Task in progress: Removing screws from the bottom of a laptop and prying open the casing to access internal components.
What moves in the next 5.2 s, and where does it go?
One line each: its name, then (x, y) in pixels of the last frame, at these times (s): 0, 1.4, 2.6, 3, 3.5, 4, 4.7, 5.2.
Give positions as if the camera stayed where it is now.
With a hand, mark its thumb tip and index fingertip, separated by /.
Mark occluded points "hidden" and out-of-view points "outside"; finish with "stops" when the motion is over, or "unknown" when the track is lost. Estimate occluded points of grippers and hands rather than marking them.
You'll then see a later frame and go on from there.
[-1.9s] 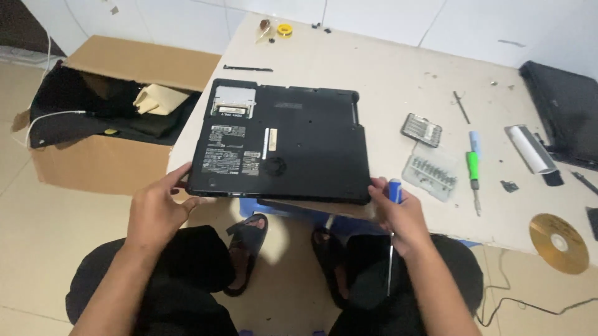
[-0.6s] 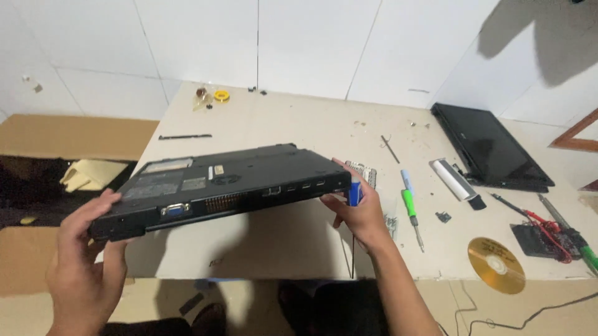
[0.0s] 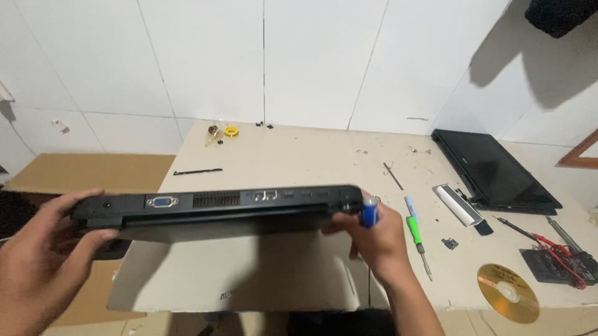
black Dell laptop: (220, 211) (223, 167) (211, 178) stops
blue and grey handled screwdriver: (370, 224) (432, 122) (389, 99) (362, 83) (435, 106) (401, 84) (393, 76) (374, 67)
left hand: (110, 229)/(97, 191) (337, 174)/(295, 163) (334, 185)/(298, 162) (332, 191)/(298, 163) stops
right hand: (335, 218)/(333, 207) (462, 100)/(476, 109) (415, 63)/(420, 69) (367, 37)/(389, 71) (469, 26)/(473, 40) (440, 15)/outside (438, 4)/outside (416, 1)/outside

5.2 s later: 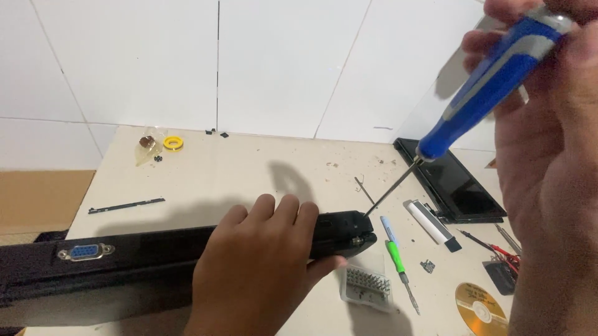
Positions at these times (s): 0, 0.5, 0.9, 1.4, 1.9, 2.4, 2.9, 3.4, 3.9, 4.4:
blue and grey handled screwdriver: (453, 126) (459, 137) (467, 145) (451, 128) (449, 123) (443, 129) (458, 125) (460, 126) (468, 141) (484, 148)
left hand: (342, 265)/(298, 231) (342, 262)/(298, 226) (342, 263)/(298, 229) (338, 262)/(297, 221) (339, 263)/(297, 227) (338, 260)/(299, 219) (337, 260)/(292, 226) (338, 257)/(295, 231) (338, 258)/(296, 225) (338, 257)/(302, 218)
right hand: (586, 44)/(540, 12) (584, 61)/(561, 25) (576, 70)/(556, 35) (571, 51)/(570, 10) (549, 46)/(541, 1) (564, 52)/(512, 15) (567, 21)/outside (592, 7)/outside outside outside/(575, 5)

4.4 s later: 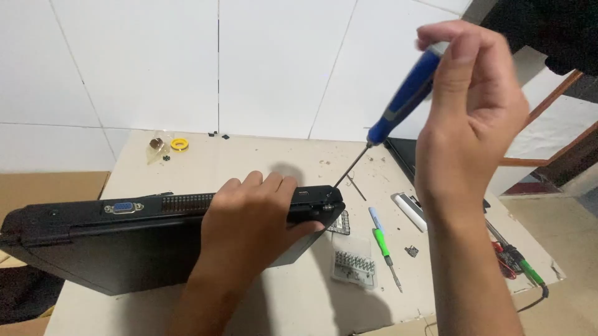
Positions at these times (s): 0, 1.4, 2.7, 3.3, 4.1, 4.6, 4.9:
black Dell laptop: (173, 238) (172, 237) (170, 238) (192, 231) (198, 229) (197, 231) (196, 239)
blue and grey handled screwdriver: (385, 123) (380, 115) (439, 110) (419, 267) (402, 262) (405, 268) (404, 270)
left hand: (317, 227)/(287, 194) (316, 228)/(282, 194) (315, 230)/(280, 201) (319, 222)/(276, 206) (318, 223)/(276, 208) (320, 225)/(278, 211) (320, 241)/(282, 214)
right hand: (466, 38)/(427, 36) (379, 89)/(420, 24) (471, 69)/(481, 55) (440, 261)/(466, 259) (419, 259)/(444, 247) (427, 263)/(450, 261) (425, 265)/(449, 264)

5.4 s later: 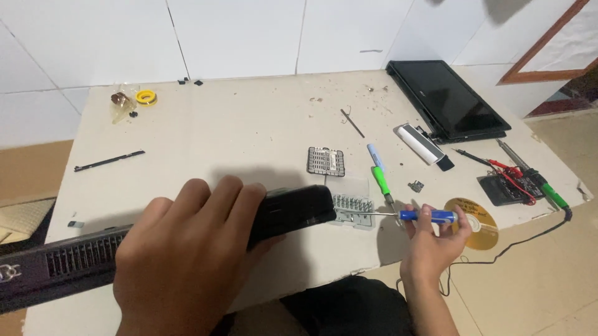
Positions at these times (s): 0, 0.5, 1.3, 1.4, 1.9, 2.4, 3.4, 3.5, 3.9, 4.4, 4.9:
black Dell laptop: (117, 254) (117, 250) (119, 273) (114, 273) (175, 296) (185, 264) (182, 250) (180, 254) (179, 258) (178, 252) (173, 245)
blue and grey handled screwdriver: (402, 215) (408, 212) (354, 232) (343, 221) (352, 262) (317, 277) (305, 284) (312, 278) (316, 276) (312, 271) (319, 261)
left hand: (283, 200)/(239, 213) (281, 201)/(240, 206) (262, 212)/(254, 219) (258, 215)/(249, 223) outside/(61, 324) outside/(131, 301) outside/(68, 273) (67, 302)/(30, 300) (74, 291)/(39, 307) (45, 285)/(38, 298) (18, 295)/(50, 328)
right hand: (428, 209)/(454, 208) (435, 209)/(468, 202) (299, 261)/(309, 186) (284, 262)/(296, 206) (302, 298)/(315, 255) (291, 303)/(297, 253) (267, 315)/(289, 244) (276, 278)/(289, 251) (281, 266)/(289, 264) (274, 259)/(280, 259) (282, 255)/(281, 248)

